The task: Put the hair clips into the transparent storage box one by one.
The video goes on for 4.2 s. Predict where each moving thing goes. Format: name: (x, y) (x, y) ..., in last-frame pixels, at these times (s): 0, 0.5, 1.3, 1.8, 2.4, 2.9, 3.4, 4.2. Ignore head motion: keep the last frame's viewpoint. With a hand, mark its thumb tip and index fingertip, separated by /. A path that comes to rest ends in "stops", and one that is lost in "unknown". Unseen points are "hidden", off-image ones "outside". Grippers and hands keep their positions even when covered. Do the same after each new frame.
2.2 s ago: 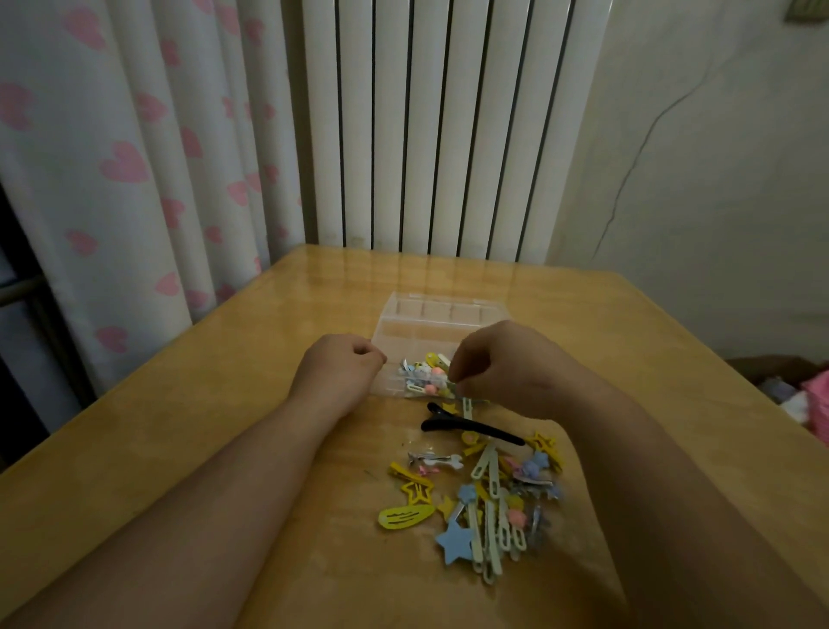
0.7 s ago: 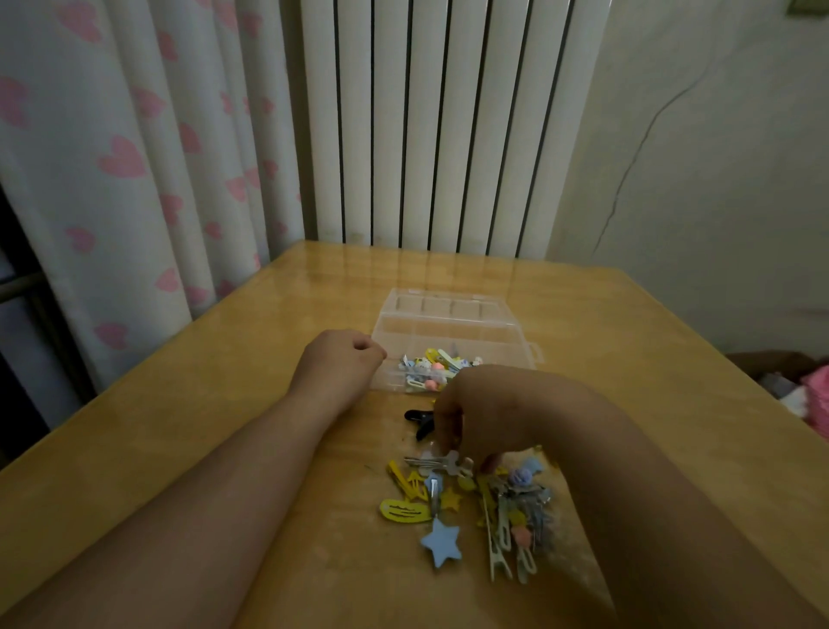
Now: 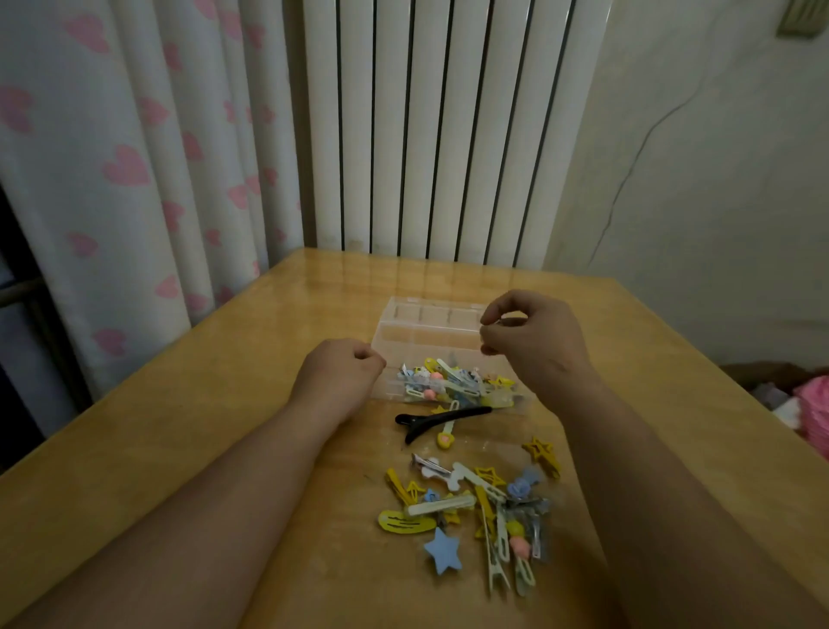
long black hair clip: (440, 418) (440, 418) (436, 419) (440, 421) (442, 338) (408, 366) stops
cream slotted hair clip: (492, 335) (487, 351) (480, 358) (480, 358) hidden hidden hidden hidden
left hand: (375, 355)/(386, 360) (375, 356)/(387, 361) (376, 355)/(386, 360) (376, 355)/(387, 360) (357, 352)/(375, 335) (356, 354)/(363, 329) stops
right hand: (487, 336)/(484, 329) (497, 353)/(467, 346) (462, 427)/(413, 401) (452, 443)/(446, 427) (447, 341)/(437, 324) (473, 361)/(443, 345) (509, 367)/(485, 372) (454, 485)/(464, 447)

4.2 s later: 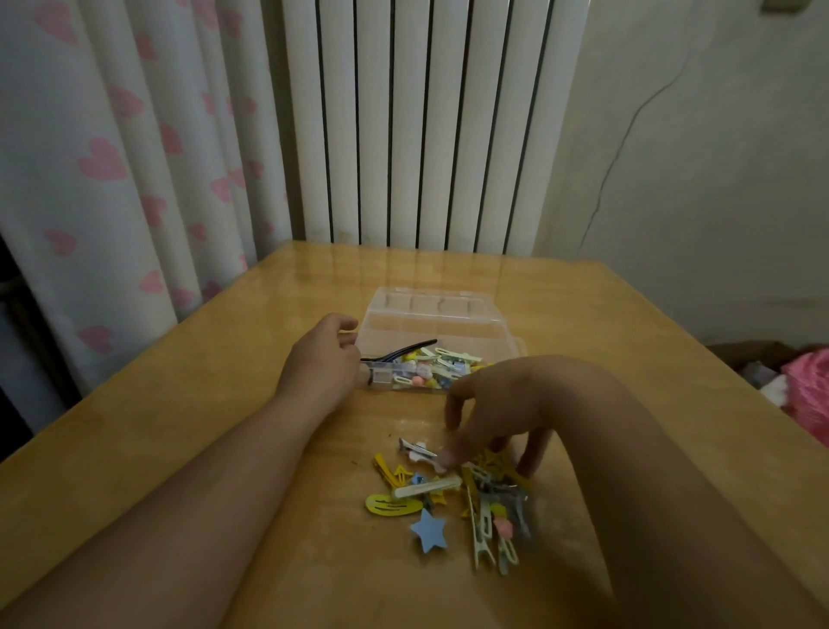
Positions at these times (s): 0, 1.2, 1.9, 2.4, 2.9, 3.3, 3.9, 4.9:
yellow oval hair clip: (392, 505) (392, 505) (392, 505) (392, 505) (386, 496) hidden hidden (459, 317)
right hand: (440, 466)/(451, 431) (467, 376)/(453, 379) (480, 322)/(471, 319) (402, 465)/(393, 430) (385, 519)/(358, 475) (388, 504)/(383, 433) (399, 501)/(390, 470) (461, 301)/(456, 285)

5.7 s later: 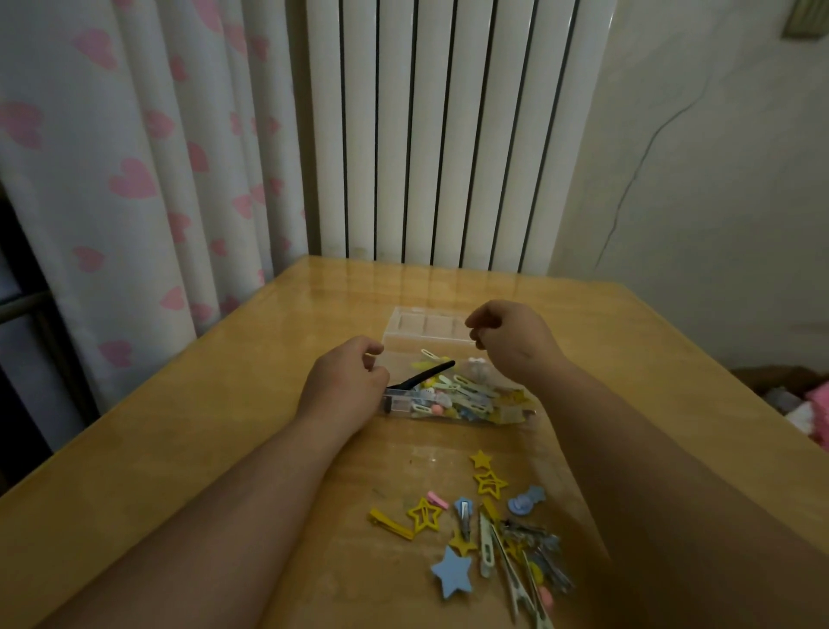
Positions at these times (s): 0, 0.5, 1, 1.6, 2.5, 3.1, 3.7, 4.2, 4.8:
solid yellow star hair clip: (462, 543) (462, 543) (462, 543) hidden hidden (448, 536) stops
bunch of pastel and metal hair clips: (535, 573) (535, 573) (535, 573) (535, 573) (535, 573) (535, 573) (535, 573) (472, 444) (496, 331)
left hand: (376, 359)/(379, 339) (372, 358)/(381, 343) (374, 360)/(383, 346) (394, 347)/(398, 341) (576, 583)/(587, 576) (520, 475)/(522, 469) (382, 350)/(391, 333) (374, 365)/(388, 342) (375, 367)/(390, 345)
right hand: (487, 326)/(468, 323) (474, 403)/(474, 395) (497, 569)/(454, 482) (490, 467)/(466, 452) (509, 381)/(494, 388) (510, 373)/(499, 380) (473, 514)/(444, 432) (465, 478)/(454, 449) (491, 337)/(485, 319)

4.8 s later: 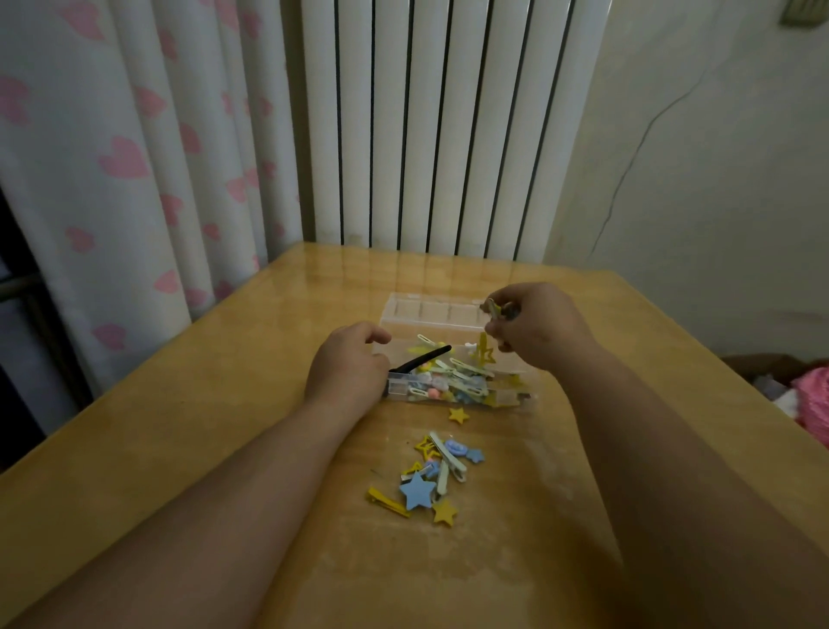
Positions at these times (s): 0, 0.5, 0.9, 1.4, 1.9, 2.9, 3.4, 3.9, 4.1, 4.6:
bunch of cream hair clips: (446, 458) (446, 458) (446, 458) (446, 458) (446, 458) (445, 460) (442, 451) (481, 307) (467, 304) (459, 351)
bunch of pastel and metal hair clips: (494, 315) (487, 308) (487, 351) (487, 351) (487, 351) (487, 351) (487, 351) hidden hidden hidden
right hand: (487, 322)/(482, 304) (490, 318)/(468, 311) (486, 315)/(465, 309) (465, 363)/(454, 360) (451, 491)/(407, 406) (443, 492)/(422, 447) (440, 470)/(448, 441) (476, 322)/(489, 313) (468, 314)/(476, 306) (473, 329)/(463, 326)

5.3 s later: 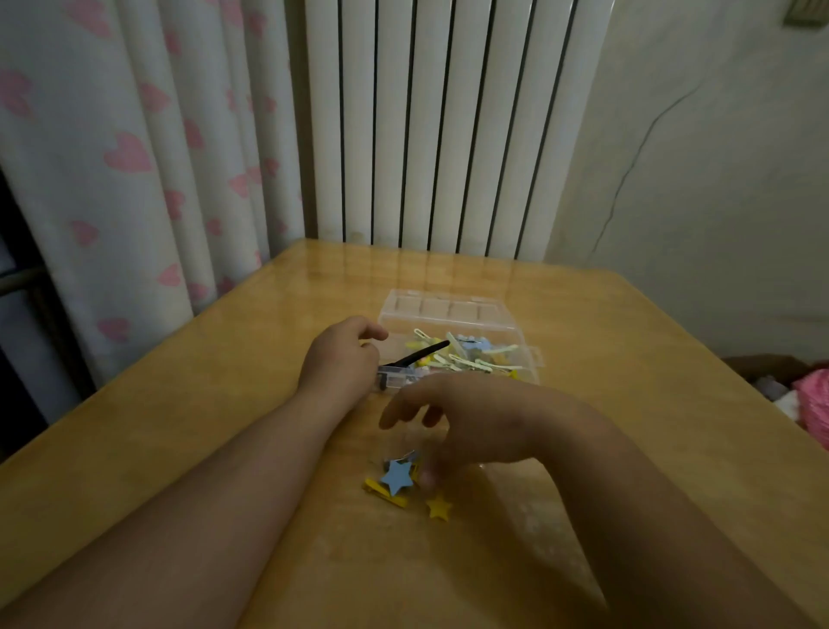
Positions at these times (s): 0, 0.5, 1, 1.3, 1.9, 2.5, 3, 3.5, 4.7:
large blue star hair clip: (396, 476) (408, 449) (432, 409) (476, 335) (440, 291) (419, 341) stops
right hand: (413, 479)/(375, 420) (402, 470)/(386, 467) (417, 434)/(409, 424) (457, 342)/(447, 341) (434, 287)/(422, 283) (433, 326)/(424, 329) (430, 520)/(407, 452) (431, 488)/(415, 464) (445, 491)/(437, 475)

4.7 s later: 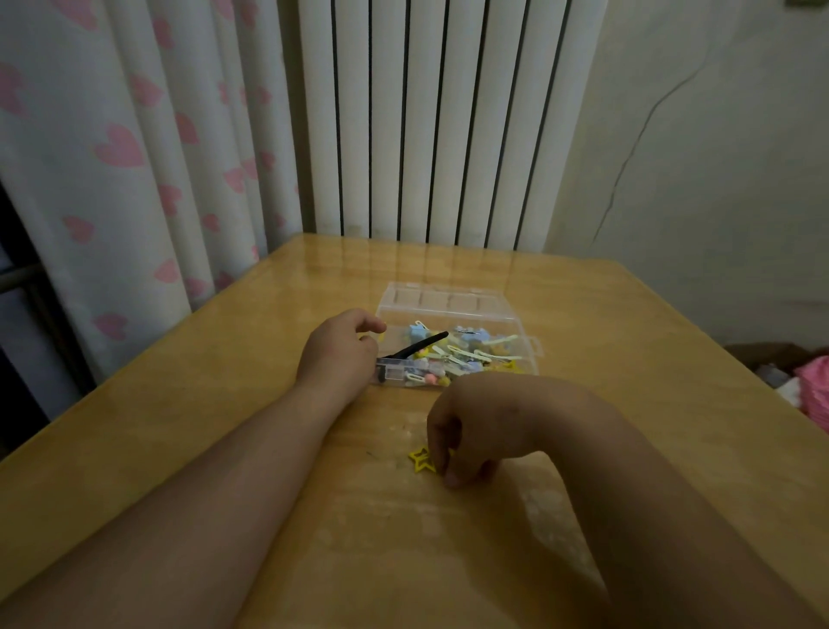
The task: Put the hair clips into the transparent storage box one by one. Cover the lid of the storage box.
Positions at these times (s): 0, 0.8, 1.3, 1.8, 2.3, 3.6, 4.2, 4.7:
yellow hollow star hair clip: (422, 459) (422, 459) (422, 459) (422, 459) (422, 459) (428, 281) hidden hidden
right hand: (444, 481)/(435, 465) (442, 316)/(450, 308) (424, 284)/(421, 283) (428, 370)/(427, 370) (420, 474)/(413, 441) (436, 270)/(432, 268) (494, 314)/(491, 303) (496, 314)/(495, 316)

